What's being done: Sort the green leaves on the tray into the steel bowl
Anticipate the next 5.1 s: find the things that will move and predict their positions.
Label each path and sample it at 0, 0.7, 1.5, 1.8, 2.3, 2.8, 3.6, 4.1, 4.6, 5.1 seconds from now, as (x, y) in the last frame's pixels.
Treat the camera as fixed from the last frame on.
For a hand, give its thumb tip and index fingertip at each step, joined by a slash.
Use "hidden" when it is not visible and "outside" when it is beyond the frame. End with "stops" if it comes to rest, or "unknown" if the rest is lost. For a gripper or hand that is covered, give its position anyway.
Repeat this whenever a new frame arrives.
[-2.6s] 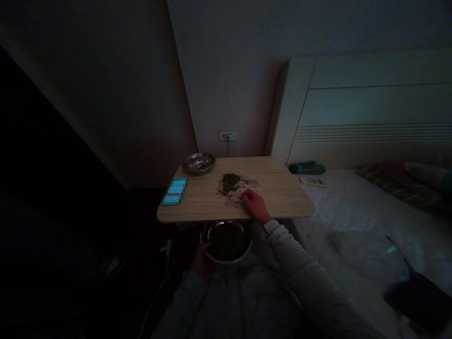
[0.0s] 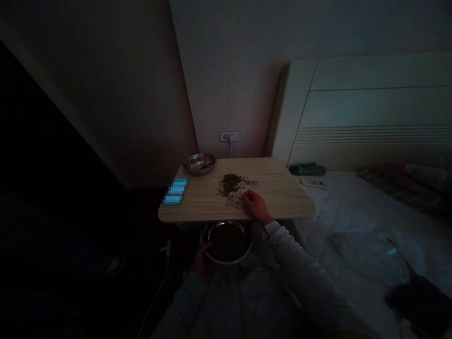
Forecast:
clear plastic scraper: (234, 201) (235, 201) (235, 200) (236, 200) (235, 201) (235, 200) (228, 206) (220, 209) (233, 203) (239, 198)
right hand: (243, 197)/(241, 199) (243, 197)/(241, 199) (244, 197)/(242, 199) (245, 196)/(244, 199) (243, 198)/(241, 199) (244, 198)/(242, 199) (237, 201)/(235, 202) (227, 203)/(225, 204) (240, 199)/(238, 201) (246, 195)/(245, 197)

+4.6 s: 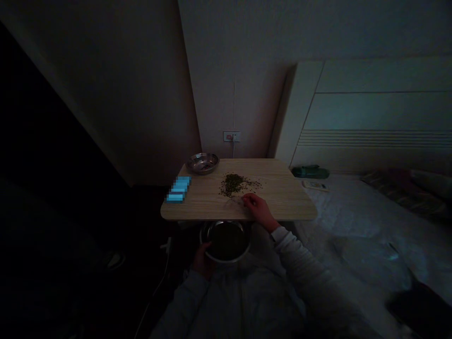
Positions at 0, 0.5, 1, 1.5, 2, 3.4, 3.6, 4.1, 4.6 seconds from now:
clear plastic scraper: (235, 203) (241, 198) (237, 200) (238, 201) (235, 203) (231, 206) (239, 198) (247, 195) (247, 195)
right hand: (242, 199)/(240, 201) (249, 195)/(247, 197) (246, 197)/(244, 199) (247, 199)/(245, 201) (243, 200)/(241, 201) (240, 204)/(239, 205) (247, 195)/(246, 198) (257, 193)/(253, 191) (257, 196)/(253, 195)

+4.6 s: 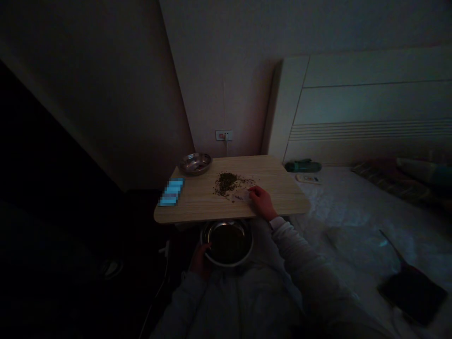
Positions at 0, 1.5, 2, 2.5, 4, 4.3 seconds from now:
clear plastic scraper: (241, 193) (237, 199) (238, 201) (234, 205) (258, 194) (255, 196)
right hand: (250, 193)/(247, 192) (247, 197)/(244, 196) (247, 198)/(243, 197) (245, 202)/(241, 200) (266, 199)/(265, 193) (266, 199)/(263, 196)

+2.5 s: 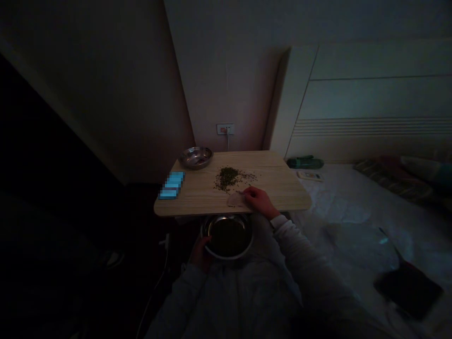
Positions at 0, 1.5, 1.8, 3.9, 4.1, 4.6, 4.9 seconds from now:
clear plastic scraper: (234, 200) (259, 189) (256, 191) (248, 188) (249, 192) (247, 203) (243, 200)
right hand: (246, 197)/(242, 195) (267, 194)/(266, 189) (267, 195)/(264, 191) (259, 188)/(254, 185) (261, 191)/(255, 189) (259, 201)/(253, 199) (255, 199)/(249, 198)

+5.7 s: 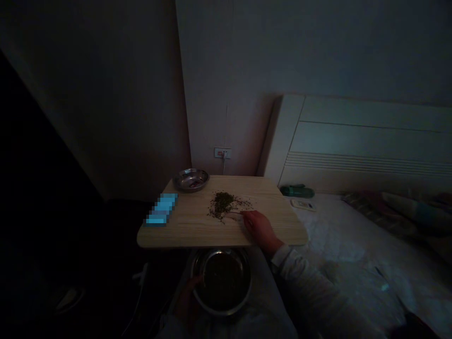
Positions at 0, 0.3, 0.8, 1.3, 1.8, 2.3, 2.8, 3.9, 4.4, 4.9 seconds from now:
clear plastic scraper: (233, 217) (238, 215) (238, 223) (238, 227) (246, 233) (249, 232) (247, 233) (243, 234) (243, 236) (242, 239)
right hand: (245, 220)/(239, 215) (250, 217)/(244, 213) (250, 227)/(243, 222) (248, 233)/(241, 226) (257, 237)/(251, 233) (260, 235)/(255, 231) (258, 236)/(252, 232) (255, 236)/(248, 232) (255, 239)/(248, 235) (255, 242)/(248, 238)

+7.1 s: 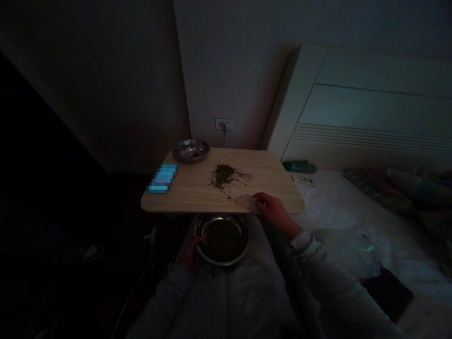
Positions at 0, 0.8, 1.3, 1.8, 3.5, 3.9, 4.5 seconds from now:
clear plastic scraper: (245, 201) (239, 206) (243, 201) (243, 199) (245, 193) (250, 184) (243, 185)
right hand: (256, 202)/(250, 199) (251, 208)/(244, 205) (253, 204)/(249, 201) (254, 203)/(249, 199) (255, 195)/(251, 192) (259, 185)/(255, 182) (252, 184)/(247, 182)

